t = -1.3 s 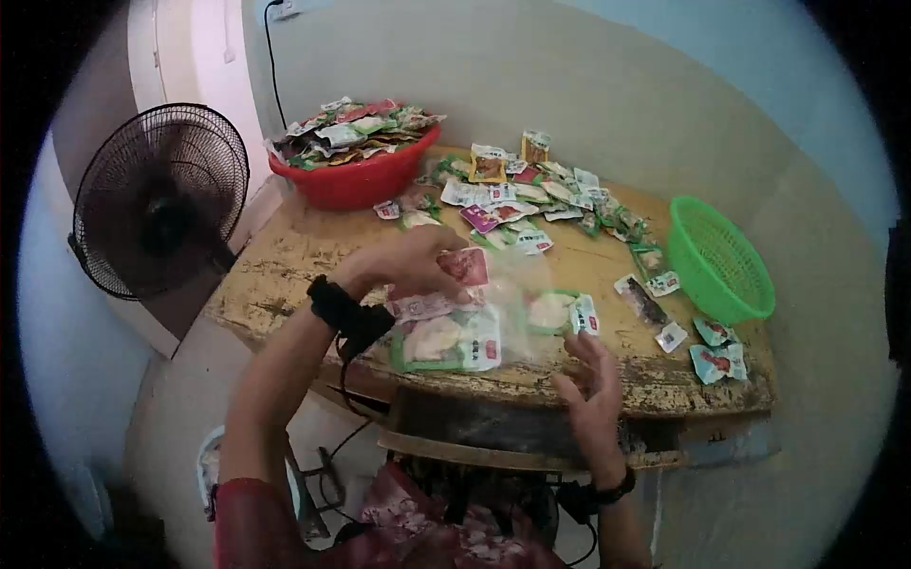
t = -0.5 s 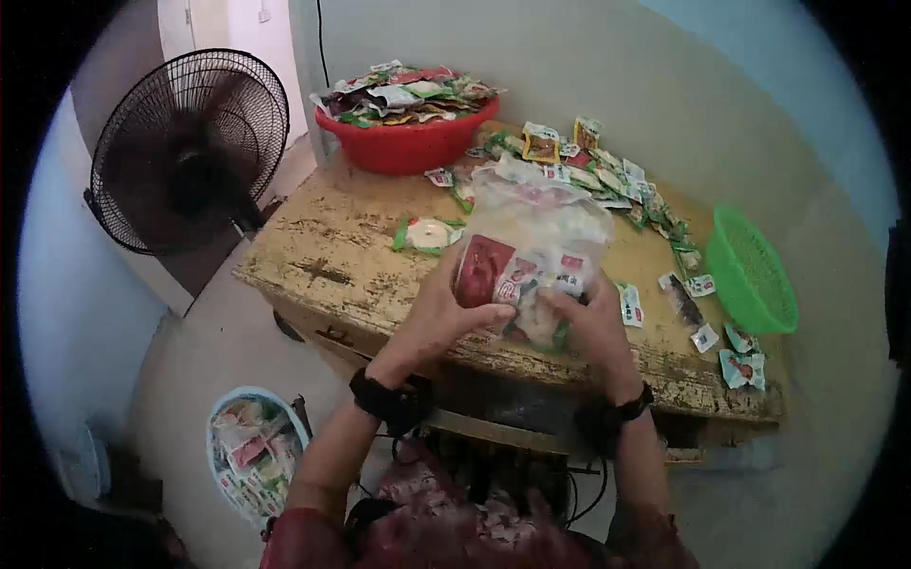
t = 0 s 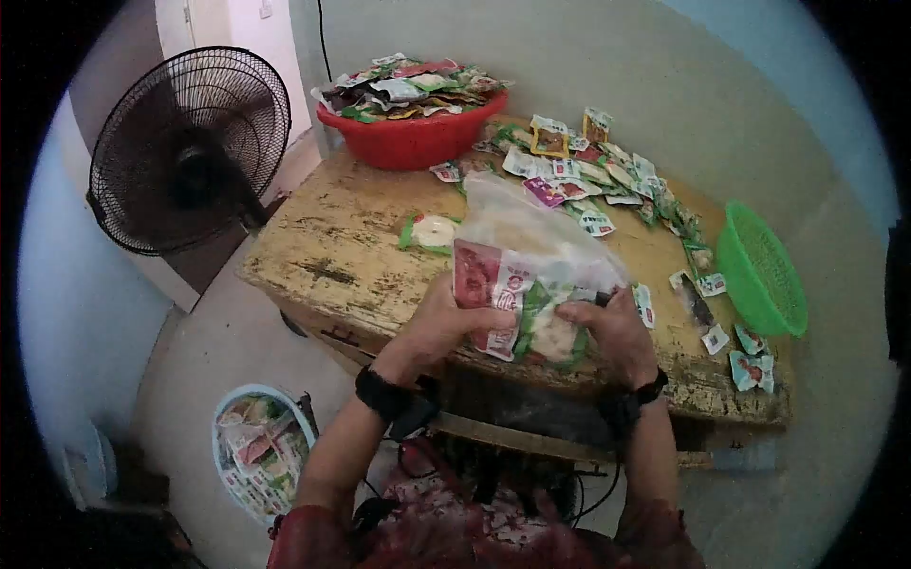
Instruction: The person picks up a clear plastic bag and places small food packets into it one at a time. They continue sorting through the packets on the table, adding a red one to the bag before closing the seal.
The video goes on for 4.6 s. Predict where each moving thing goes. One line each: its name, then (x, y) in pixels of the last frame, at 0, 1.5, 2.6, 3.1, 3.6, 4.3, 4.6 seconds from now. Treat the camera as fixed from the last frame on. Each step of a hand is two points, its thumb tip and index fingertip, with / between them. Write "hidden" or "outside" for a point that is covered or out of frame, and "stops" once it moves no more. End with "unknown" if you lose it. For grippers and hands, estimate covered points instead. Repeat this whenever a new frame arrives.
clear zip bag filled with red and green packets: (532, 277) (541, 271) (581, 249) (591, 242) (595, 239) (598, 231) (584, 232)
left hand: (516, 317)/(512, 270) (522, 286)/(520, 261) (520, 168)/(507, 114) (531, 181)/(515, 114) (545, 198)/(541, 173) (523, 150)/(525, 153) (515, 156)/(515, 154)
right hand: (559, 308)/(563, 260) (571, 285)/(570, 260) (658, 201)/(657, 199) (665, 196)/(654, 189) (675, 180)/(661, 175) (674, 183)/(662, 177) (667, 181)/(655, 177)

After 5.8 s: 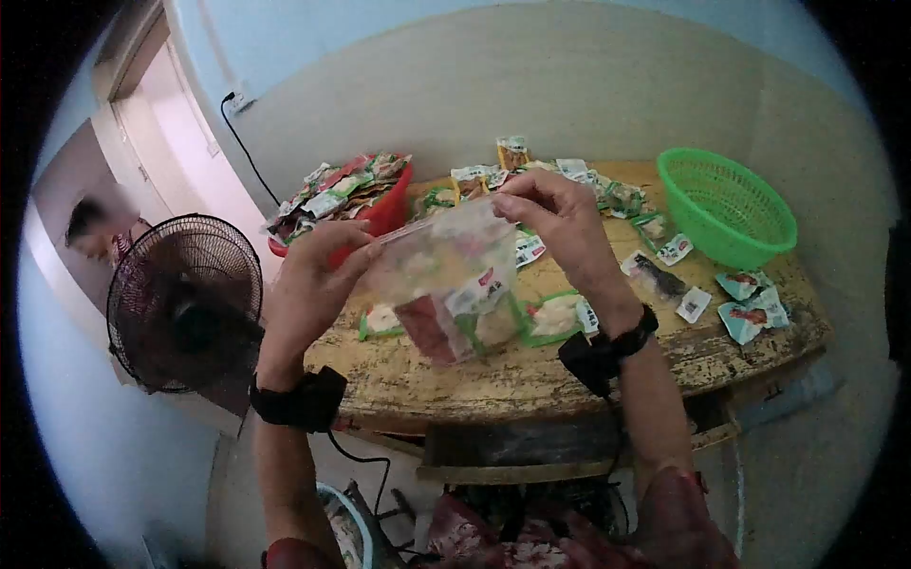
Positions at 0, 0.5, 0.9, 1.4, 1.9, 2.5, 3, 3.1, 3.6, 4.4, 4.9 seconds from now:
clear zip bag filled with red and green packets: (453, 282) (484, 275) (475, 270) (449, 288) (448, 296) (467, 321) (487, 338) (493, 337) (285, 409) (329, 551) (311, 543)
left hand: (373, 248)/(366, 245) (367, 293)/(361, 245) (386, 252)/(394, 245) (366, 251)/(370, 252) (366, 257)/(369, 254) (405, 272)/(407, 264) (463, 313)/(462, 292) (478, 334)/(476, 313) (254, 405)/(263, 395) (330, 564)/(325, 567) (278, 527)/(276, 522)
right hand: (501, 198)/(501, 204) (521, 181)/(517, 184) (525, 174)/(521, 177) (509, 193)/(507, 200) (504, 207)/(494, 217) (509, 269)/(496, 267) (531, 313)/(495, 313) (523, 310)/(494, 305) (490, 296)/(485, 287) (504, 293)/(496, 283) (493, 299)/(484, 292)

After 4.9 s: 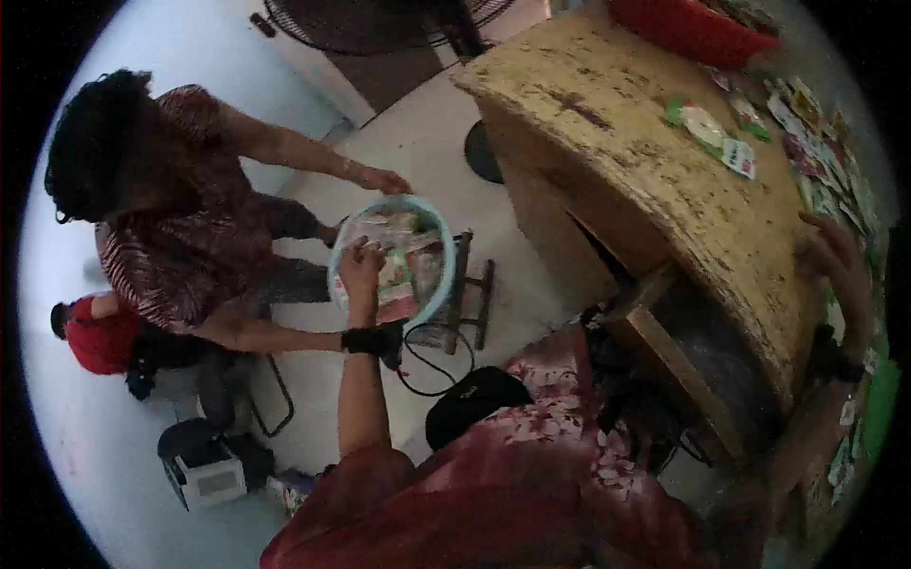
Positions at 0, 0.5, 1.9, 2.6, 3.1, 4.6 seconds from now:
green plastic colander basket: (871, 420) (871, 420) hidden (482, 171) (395, 275) (621, 365)
left hand: (370, 247)/(371, 239) (612, 199)/(617, 188) (673, 273)/(682, 241) (389, 282)/(394, 232) (388, 343)/(390, 332) (719, 405)/(724, 377)
right hand: (815, 238)/(804, 218) (861, 269)/(853, 243) unknown

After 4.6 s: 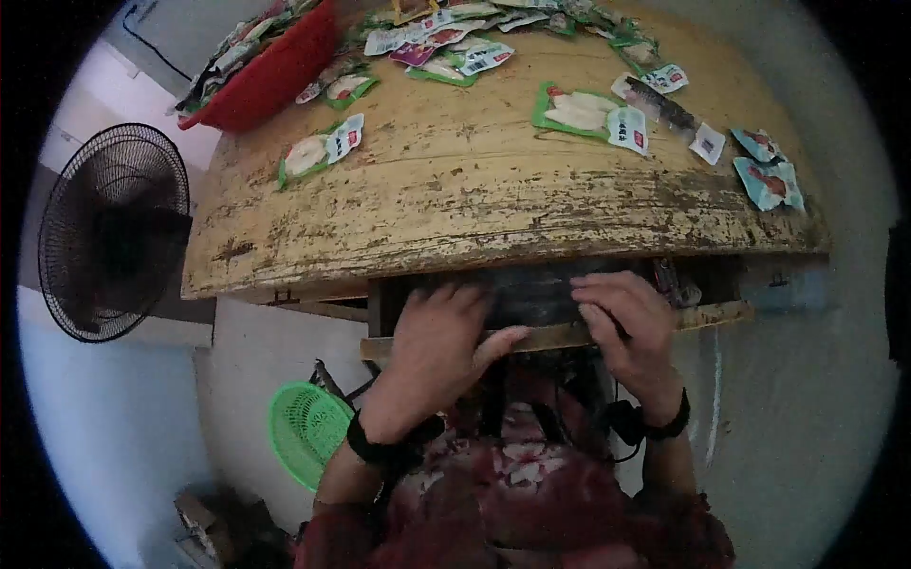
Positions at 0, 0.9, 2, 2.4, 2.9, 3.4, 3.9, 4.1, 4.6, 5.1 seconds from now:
clear plastic zip bag: hidden (481, 255) (484, 139) (509, 197) (483, 174) (550, 147) (426, 6) (306, 46) (427, 162) (426, 154)
green-edged food packet with white label: (652, 65) (652, 65) (652, 65) (652, 65) (667, 43) hidden (409, 76) (344, 112) (419, 174) (386, 163)
left hand: (509, 334)/(493, 306) (413, 319)/(418, 248) (406, 167)/(422, 169) (359, 186)/(350, 180) (364, 205)/(372, 173) (487, 180)/(449, 91) (458, 162)/(372, 4) (474, 192)/outside (554, 239)/(565, 139) (486, 213)/(482, 112)
right hand: (585, 310)/(586, 297) (576, 231)/(559, 217) (550, 172)/(560, 172) (678, 71)/(705, 73) (664, 32)/(676, 29) unknown

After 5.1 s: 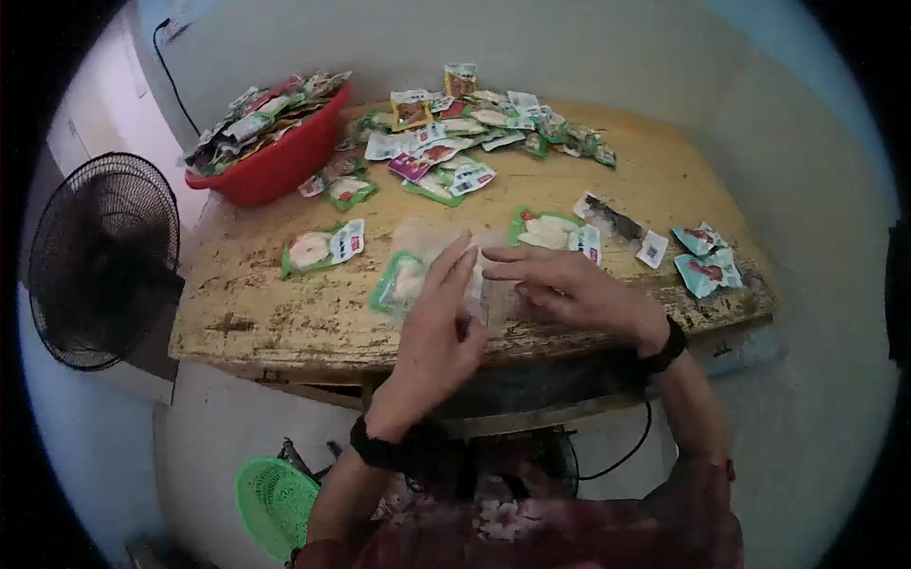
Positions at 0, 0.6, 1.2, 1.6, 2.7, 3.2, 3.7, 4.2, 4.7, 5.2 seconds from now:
clear plastic zip bag: (434, 277) (452, 269) (449, 270) (447, 279) (440, 282) (441, 276) (461, 279) (487, 271) (462, 281) (472, 290)
green-edged food packet with white label: (406, 283) (416, 274) (407, 265) (404, 278) (416, 295) (417, 314) (406, 331) (460, 310) (448, 317) (457, 329)
green-edged food packet with white and red label: (595, 149) (595, 149) (570, 134) (593, 135) (566, 298) (564, 308) (489, 258) (474, 248) (453, 256) (452, 267)
left hand: (477, 326)/(479, 248) (466, 331)/(495, 287) (466, 329)/(489, 281) (462, 329)/(483, 270) (466, 333)/(475, 267) (498, 350)/(507, 264) (550, 354)/(558, 269) (437, 324)/(451, 286) (417, 356)/(433, 337) (445, 320)/(444, 281)
right hand: (529, 288)/(492, 272) (609, 151)/(612, 141) (579, 145)/(582, 136) (629, 130)/(620, 134) (573, 319)/(602, 286) (587, 299)/(600, 285) (534, 282)/(535, 249) (511, 259)/(508, 236) (484, 255)/(493, 236) (487, 270)/(481, 237)

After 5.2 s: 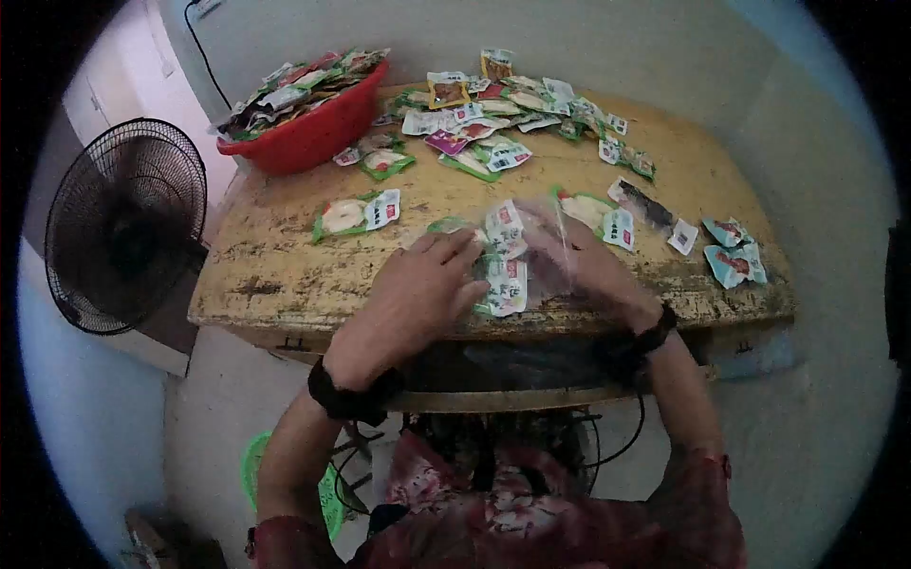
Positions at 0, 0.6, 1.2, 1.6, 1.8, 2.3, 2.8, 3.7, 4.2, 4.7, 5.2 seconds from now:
clear plastic zip bag: (510, 259) (505, 261) (506, 266) (496, 272) (484, 279) (493, 274) (489, 272) (406, 250) (425, 215) (497, 247) (497, 247)
green-edged food packet with white label: (498, 287) (501, 293) (494, 296) (495, 296) (480, 305) (488, 301) (489, 302) (408, 315) (413, 264) (463, 269) (463, 269)
green-edged food packet with white and red label: (492, 232) (491, 231) (492, 241) (482, 240) (475, 242) (471, 241) (466, 242) (397, 239) (398, 201) (450, 220) (450, 220)
left hand: (481, 286)/(482, 248) (488, 309)/(480, 249) (477, 335)/(458, 245) (471, 346)/(448, 229) (470, 352)/(457, 244) (472, 358)/(472, 266) (468, 356)/(451, 270) (405, 366)/(344, 280) (373, 358)/(296, 282) (434, 288)/(411, 209) (481, 291)/(469, 228)
right hand: (526, 239)/(519, 208) (525, 266)/(513, 216) (528, 271)/(519, 224) (524, 274)/(508, 226) (507, 287)/(491, 231) (543, 233)/(551, 203) (498, 241)/(500, 233) (378, 150)/(403, 154) (466, 125)/(479, 134) (645, 190)/(636, 189) (601, 231)/(609, 193)

